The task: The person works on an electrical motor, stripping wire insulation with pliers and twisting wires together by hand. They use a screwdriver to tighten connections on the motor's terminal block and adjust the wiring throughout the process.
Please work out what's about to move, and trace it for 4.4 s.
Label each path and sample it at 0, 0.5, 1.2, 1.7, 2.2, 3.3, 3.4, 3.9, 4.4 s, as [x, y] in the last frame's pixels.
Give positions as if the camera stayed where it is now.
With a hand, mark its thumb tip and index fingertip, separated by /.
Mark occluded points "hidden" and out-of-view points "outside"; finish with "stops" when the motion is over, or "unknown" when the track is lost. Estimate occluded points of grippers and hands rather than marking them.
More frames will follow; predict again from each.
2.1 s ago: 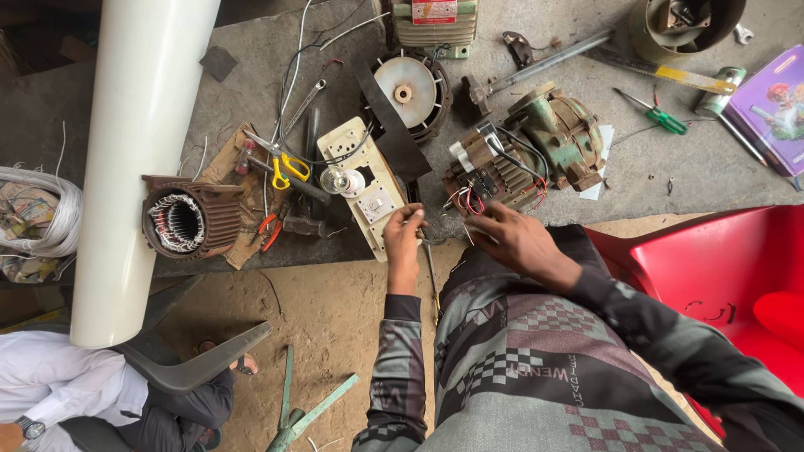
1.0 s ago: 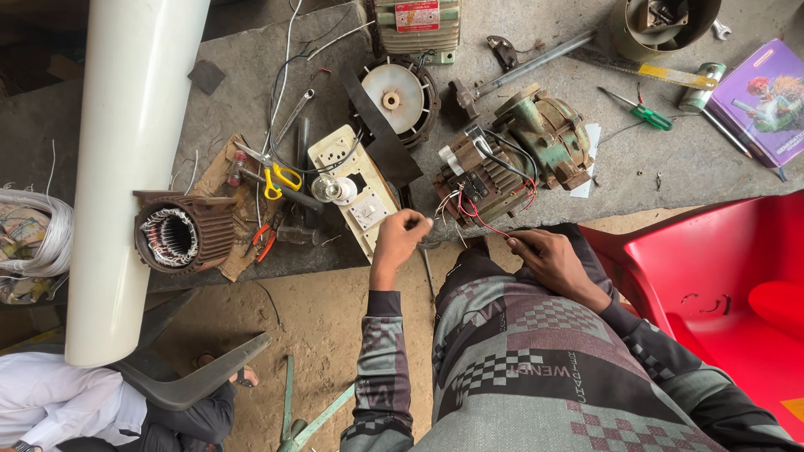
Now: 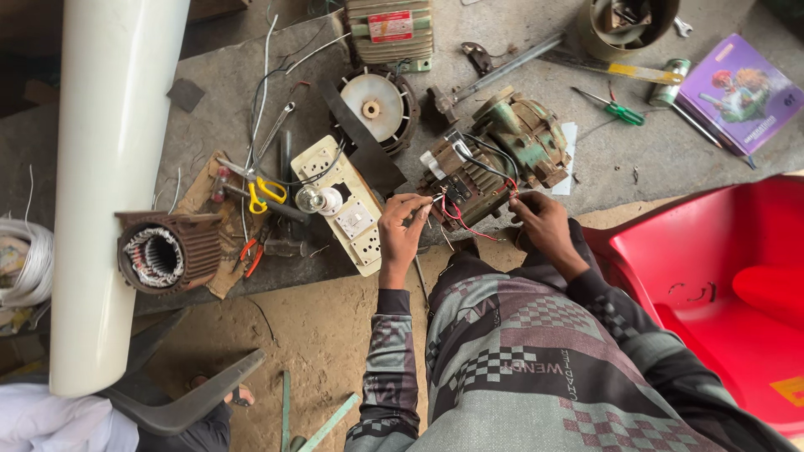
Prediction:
black cable with red wire ends: [494, 154] [499, 150] [481, 162] [472, 174] [467, 175] stops
left hand: [428, 207]/[428, 198] [430, 207]/[430, 199] [450, 195]/[442, 180] [451, 192]/[446, 189] [453, 194]/[451, 188] [447, 197]/[447, 186] [449, 196]/[447, 188] [452, 193]/[448, 185] [453, 193]/[448, 194]
right hand: [513, 203]/[514, 202] [543, 190]/[540, 175] [503, 188]/[498, 185] [464, 189]/[463, 181] [460, 193]/[460, 182] [459, 196]/[461, 181] [463, 201]/[458, 182] [463, 193]/[453, 187] [471, 200]/[455, 183]

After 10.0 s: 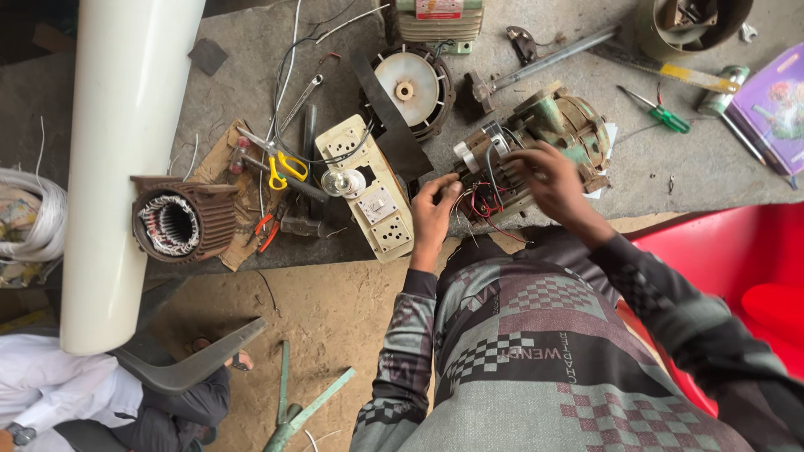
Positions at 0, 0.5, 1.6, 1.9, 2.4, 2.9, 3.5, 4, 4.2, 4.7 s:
black cable with red wire ends: [491, 169] [521, 152] [517, 160] [513, 160] [522, 157] [523, 139] [527, 137] [528, 140] [527, 140] [525, 151]
left hand: [457, 186]/[456, 178] [484, 195]/[483, 184] [491, 188]/[482, 176] [487, 199]/[480, 184] [495, 205]/[487, 194] [450, 199]/[445, 195] [436, 202]/[435, 203] [512, 255]/[505, 246] [516, 251]/[504, 246] [522, 247]/[519, 235]
right hand: [516, 167]/[506, 161] [530, 174]/[524, 172] [530, 197]/[534, 192] [528, 198]/[528, 189] [519, 205]/[512, 188] [530, 179]/[527, 165] [537, 178]/[533, 157] [536, 182]/[531, 162] [536, 183]/[530, 164] [537, 193]/[526, 186]

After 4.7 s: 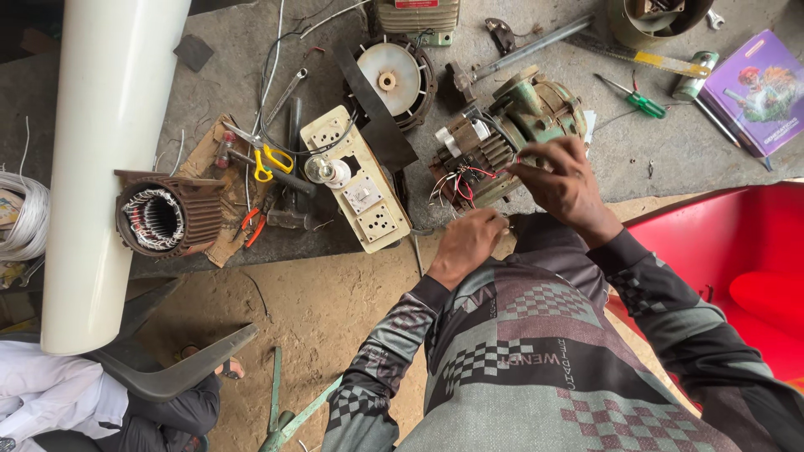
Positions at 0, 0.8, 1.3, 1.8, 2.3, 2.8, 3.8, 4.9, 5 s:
long red motor lead wire: [475, 205] [483, 185] [477, 178] [486, 213] [467, 210] [472, 207] [482, 200] stops
thin dark wire scrap: [616, 118] [616, 118] [616, 118] [616, 118] [635, 102] [657, 85] hidden hidden hidden
left hand: [507, 233]/[504, 222] [491, 195]/[487, 184] [478, 190]/[477, 185] [471, 200]/[471, 203] [452, 213]/[447, 210] [521, 177]/[511, 170] [537, 191]/[531, 197] [536, 215]/[529, 210] [527, 221]/[517, 216]
right hand: [519, 175]/[508, 168] [498, 190]/[494, 179] [491, 193]/[490, 182] [559, 164]/[559, 147] [598, 133]/[586, 124] [664, 76]/[662, 73] [580, 194]/[552, 200] [529, 52]/[532, 41] [503, 38]/[512, 23]

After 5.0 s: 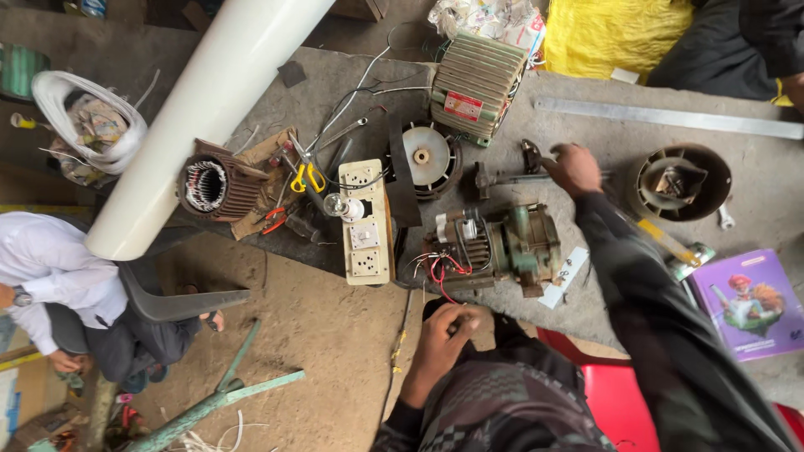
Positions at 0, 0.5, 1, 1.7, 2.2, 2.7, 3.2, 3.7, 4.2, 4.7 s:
orange-handled pliers: [274, 218] [274, 218] [274, 218] [274, 218] [274, 218] [274, 218] [274, 218] [274, 218] [274, 218] [289, 213]
small black switch plate: [531, 156] [547, 139] hidden hidden hidden hidden [540, 165] stops
left hand: [476, 321]/[473, 313] [453, 310]/[455, 308] [461, 305]/[463, 299] [369, 318]/[372, 318] [369, 302]/[371, 302] [367, 325]/[368, 324] [364, 275]/[349, 261] [391, 286]/[400, 283] [317, 323]/[332, 320] [277, 355]/[289, 350]
right hand: [535, 158]/[550, 148] [533, 141]/[545, 131] [522, 148]/[529, 136] [409, 74]/[410, 71] [412, 81]/[421, 80] [416, 83]/[426, 80] [415, 213]/[406, 208] [429, 252]/[422, 245] [360, 272]/[362, 267] [283, 209]/[288, 219]

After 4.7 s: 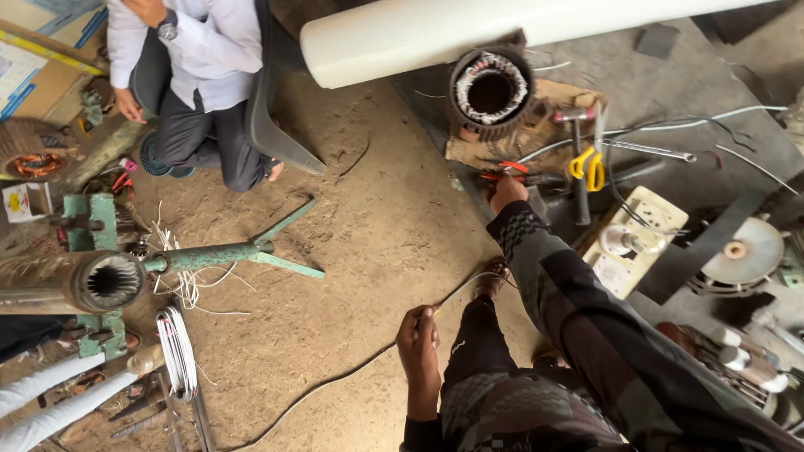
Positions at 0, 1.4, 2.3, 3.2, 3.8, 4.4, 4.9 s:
orange-handled pliers: [513, 172] [642, 353] [620, 249] [644, 292] stops
left hand: [427, 311]/[437, 312] [606, 288]/[605, 294] [509, 291]/[513, 292] [565, 357]/[561, 366] [719, 419]/[664, 409] [732, 450]/[691, 441] outside
right hand: [497, 156]/[491, 169] [611, 357]/[610, 358] [593, 243]/[618, 247] outside outside outside outside

